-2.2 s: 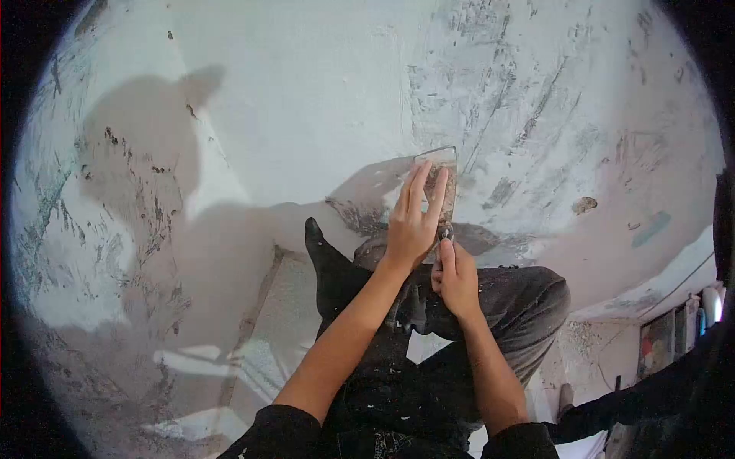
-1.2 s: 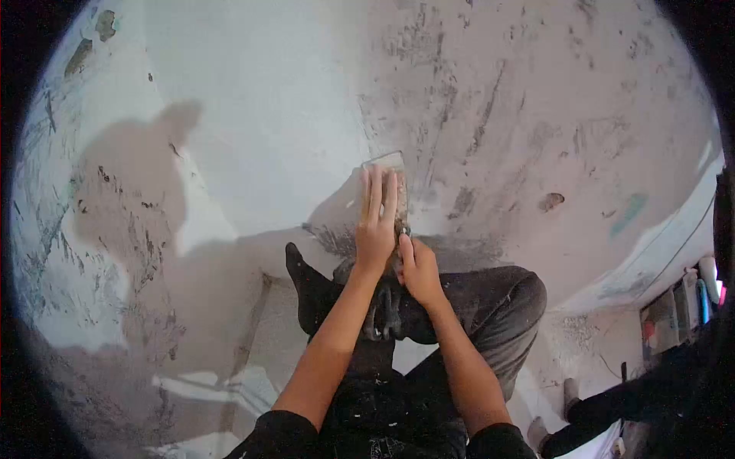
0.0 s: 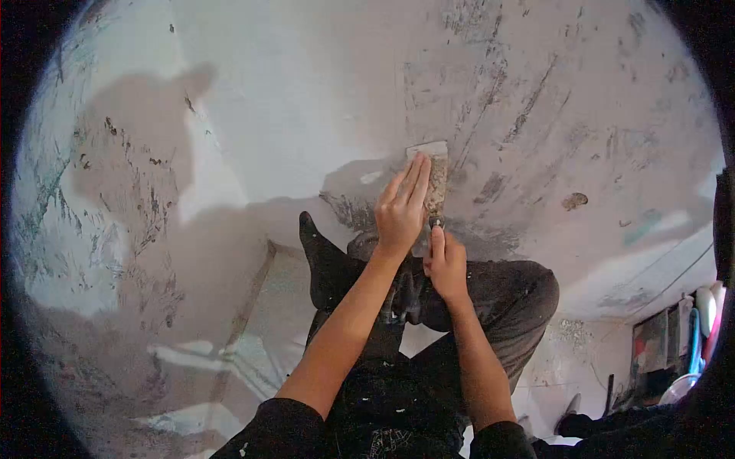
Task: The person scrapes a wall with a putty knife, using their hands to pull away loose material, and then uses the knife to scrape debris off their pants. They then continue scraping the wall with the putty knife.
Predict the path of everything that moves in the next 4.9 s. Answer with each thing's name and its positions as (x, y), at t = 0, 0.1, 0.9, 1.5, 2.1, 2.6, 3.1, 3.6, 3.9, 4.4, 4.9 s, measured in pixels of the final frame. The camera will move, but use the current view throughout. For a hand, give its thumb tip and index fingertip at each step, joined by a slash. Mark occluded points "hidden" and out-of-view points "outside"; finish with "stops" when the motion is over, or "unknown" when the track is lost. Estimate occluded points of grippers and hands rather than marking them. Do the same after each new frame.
right hand: (438, 228)/(429, 247) (437, 228)/(431, 248) (433, 230)/(425, 251) (432, 226)/(428, 246) (429, 229)/(424, 247) (421, 220)/(417, 238) (433, 226)/(426, 248) (431, 225)/(424, 246) (432, 223)/(424, 245) (428, 225)/(423, 249) (426, 225)/(418, 245)

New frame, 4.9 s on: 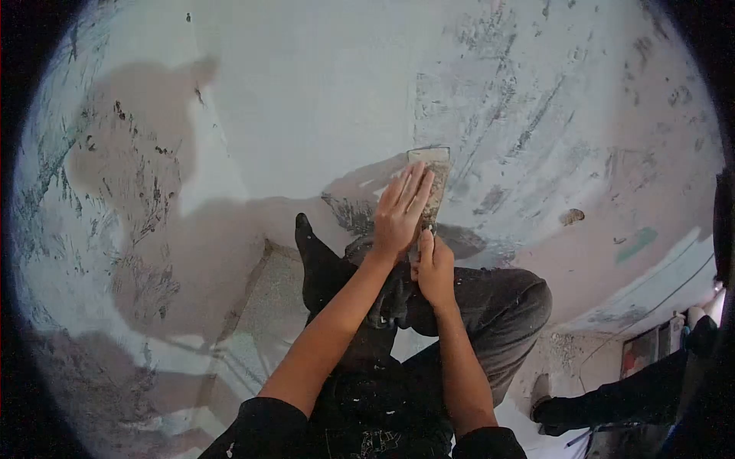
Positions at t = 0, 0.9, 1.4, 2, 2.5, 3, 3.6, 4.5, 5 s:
left hand: (420, 195)/(429, 170) (416, 197)/(430, 168) (429, 201)/(442, 177) (418, 199)/(433, 173) (419, 199)/(434, 173) (415, 198)/(429, 172) (416, 197)/(428, 170) stops

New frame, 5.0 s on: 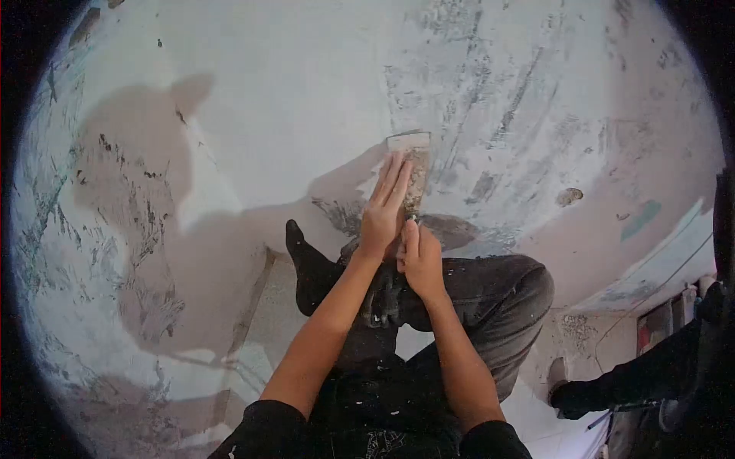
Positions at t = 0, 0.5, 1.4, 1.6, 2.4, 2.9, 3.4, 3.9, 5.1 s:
metal putty knife with black handle: (412, 192) (416, 192) (418, 191) (415, 192) (411, 197) (395, 199) (410, 193) (410, 190) (409, 182)
left hand: (399, 192)/(408, 160) (407, 189)/(421, 160) (411, 198)/(421, 170) (406, 195)/(416, 168) (397, 201)/(401, 172) (383, 188)/(393, 206) (395, 152)/(428, 170) (391, 148)/(421, 165) (390, 142)/(419, 166)
right hand: (410, 222)/(405, 244) (415, 219)/(407, 242) (421, 220)/(413, 244) (418, 219)/(411, 241) (413, 233)/(409, 250) (399, 240)/(408, 229) (404, 223)/(399, 244) (410, 218)/(402, 241) (405, 215)/(398, 239)

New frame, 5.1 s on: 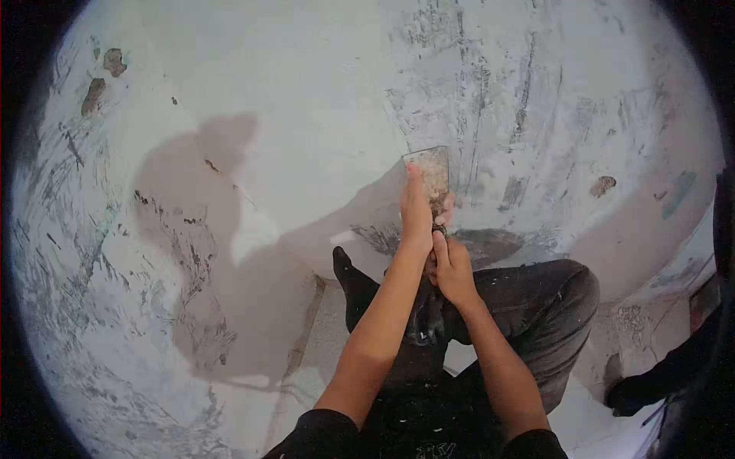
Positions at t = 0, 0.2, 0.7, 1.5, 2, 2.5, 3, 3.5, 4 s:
metal putty knife with black handle: (435, 201) (436, 201) (440, 202) (431, 208) (430, 215) (416, 206) (415, 204) (409, 201) (407, 198)
left hand: (409, 164)/(442, 183) (409, 164)/(444, 183) (412, 161)/(445, 180) (410, 175)/(436, 200) (412, 191)/(414, 183) (416, 189)/(408, 186) (414, 186)/(407, 185) (409, 184)/(402, 182) (405, 176)/(397, 177)
right hand: (436, 234)/(433, 258) (439, 235)/(435, 259) (441, 237)/(440, 262) (432, 246)/(429, 261) (434, 239)/(442, 240) (423, 243)/(433, 241) (419, 243)/(429, 233) (412, 238)/(427, 223) (402, 232)/(414, 219)

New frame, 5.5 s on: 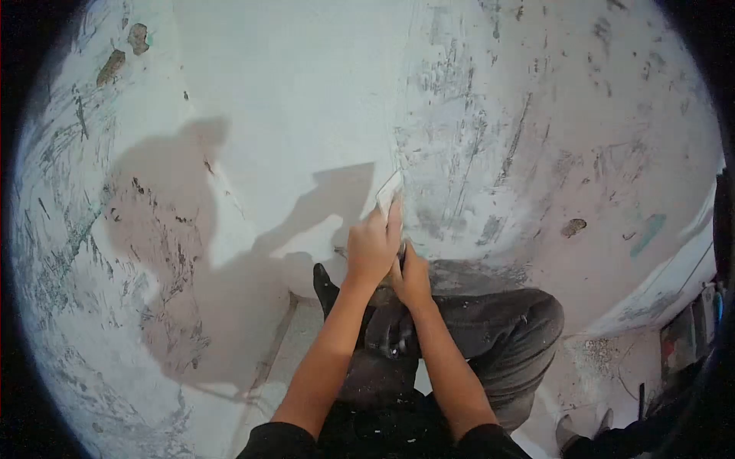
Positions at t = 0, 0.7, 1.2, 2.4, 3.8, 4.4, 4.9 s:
metal putty knife with black handle: (394, 221) (423, 243) (443, 237) (445, 228) (424, 236) stops
left hand: (400, 206)/(393, 215) (405, 233)/(426, 235) (393, 239)/(405, 232) (403, 225)/(379, 197) (413, 234)/(403, 198) (415, 238)/(411, 201) (414, 241)/(410, 205)
right hand: (390, 254)/(398, 244) (428, 267)/(427, 280) (440, 264)/(437, 267) (444, 251)/(431, 268) (429, 266)/(422, 282) stops

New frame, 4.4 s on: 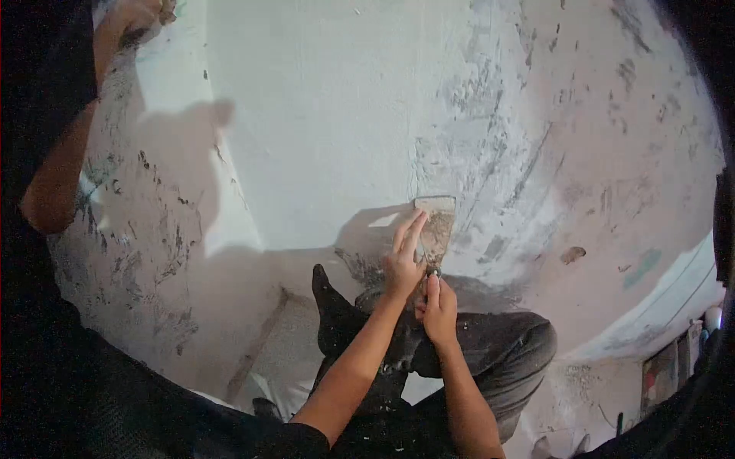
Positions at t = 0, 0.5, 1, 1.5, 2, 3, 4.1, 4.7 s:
metal putty knife with black handle: (433, 248) (433, 249) (432, 247) (437, 253) (429, 249) (432, 244) (465, 266) (445, 266)
left hand: (420, 250)/(423, 213) (419, 252)/(421, 216) (414, 248)/(421, 213) (421, 255)/(425, 219) (414, 249)/(419, 217) (417, 245)/(421, 212) (428, 278)/(432, 280) (420, 274)/(421, 276)
right hand: (434, 274)/(426, 293) (434, 276)/(426, 293) (431, 271)/(421, 289) (436, 278)/(428, 297) (429, 275)/(420, 292) (432, 271)/(421, 289) (449, 300)/(438, 282) (440, 306)/(426, 281)

